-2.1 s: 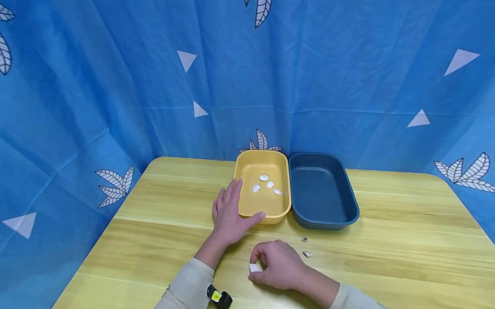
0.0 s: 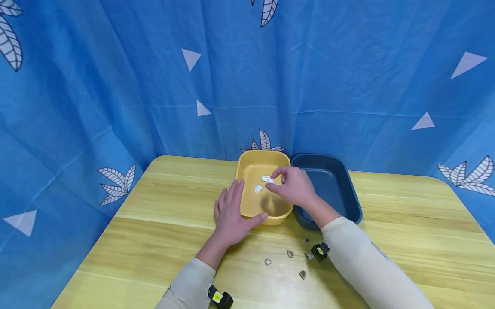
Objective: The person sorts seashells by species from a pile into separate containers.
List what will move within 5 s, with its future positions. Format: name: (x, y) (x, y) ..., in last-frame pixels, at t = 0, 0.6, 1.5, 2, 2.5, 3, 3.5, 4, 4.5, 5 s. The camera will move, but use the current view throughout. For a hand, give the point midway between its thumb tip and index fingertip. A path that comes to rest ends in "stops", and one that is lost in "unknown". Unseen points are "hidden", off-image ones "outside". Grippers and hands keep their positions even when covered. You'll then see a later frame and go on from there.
white cowrie shell: (270, 180) (268, 178) (281, 203) stops
right hand: (271, 182) (270, 179) (277, 181) (291, 193) (303, 212) (314, 237) (314, 246) (312, 253) stops

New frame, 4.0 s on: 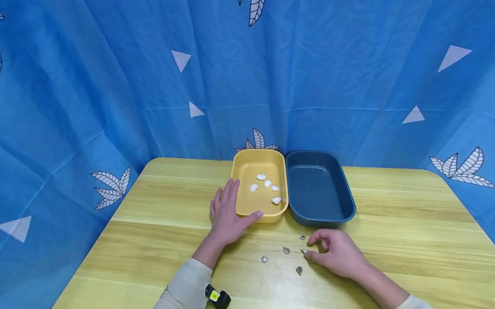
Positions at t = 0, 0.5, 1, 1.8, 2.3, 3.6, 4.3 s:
small pointed beige shell: (304, 251) (305, 252) (307, 248) (314, 203) (309, 179) (297, 188) (297, 188)
right hand: (308, 249) (307, 251) (309, 249) (316, 207) (311, 182) (300, 176) (302, 181)

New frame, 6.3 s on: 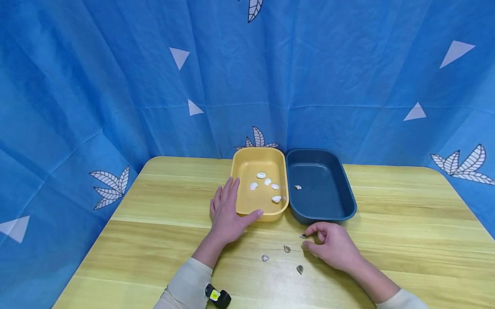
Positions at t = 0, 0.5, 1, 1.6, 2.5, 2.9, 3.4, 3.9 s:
tiny grey-white shell: (303, 236) (303, 238) (301, 241) (301, 243) (306, 219) (304, 196) (300, 186) (298, 187)
right hand: (305, 239) (304, 238) (303, 240) (303, 240) (307, 219) (307, 197) (302, 187) (301, 186)

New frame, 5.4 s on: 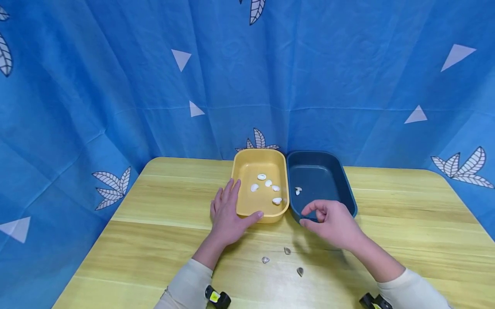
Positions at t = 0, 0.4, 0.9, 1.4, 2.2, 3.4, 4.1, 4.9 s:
small brown and white shell: (287, 251) (287, 251) (287, 251) (287, 248) (293, 242) (309, 186) (308, 183) (312, 187)
right hand: (302, 218) (296, 234) (289, 247) (287, 248) (294, 241) (310, 188) (310, 185) (311, 184)

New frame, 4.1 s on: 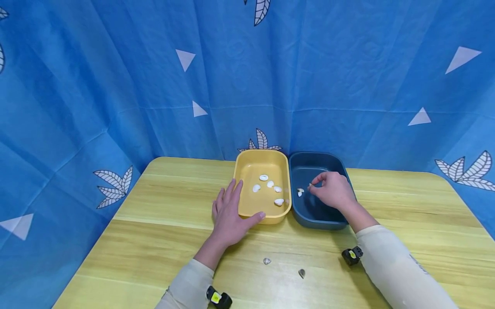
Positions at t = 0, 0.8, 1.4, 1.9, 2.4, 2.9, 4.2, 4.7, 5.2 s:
small brown and white shell: (310, 185) (315, 189) (319, 193) stops
dark brown teardrop shell: (302, 273) (302, 273) (302, 273) (302, 273) (302, 273) (302, 272) (316, 240) (318, 215) (315, 189)
right hand: (312, 187) (313, 186) (319, 199) (319, 233) (310, 261) (302, 272) (316, 240) (319, 217) (316, 191)

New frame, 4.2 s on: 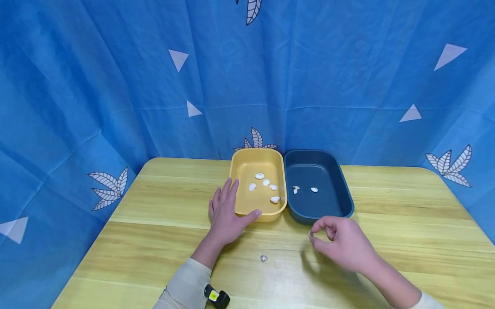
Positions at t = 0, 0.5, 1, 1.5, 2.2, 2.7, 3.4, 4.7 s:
dark brown teardrop shell: (312, 235) (313, 211) (310, 186) (307, 181) (307, 179) (306, 185) stops
right hand: (312, 236) (314, 213) (311, 188) (308, 181) (309, 178) (311, 179) (305, 195) (275, 237)

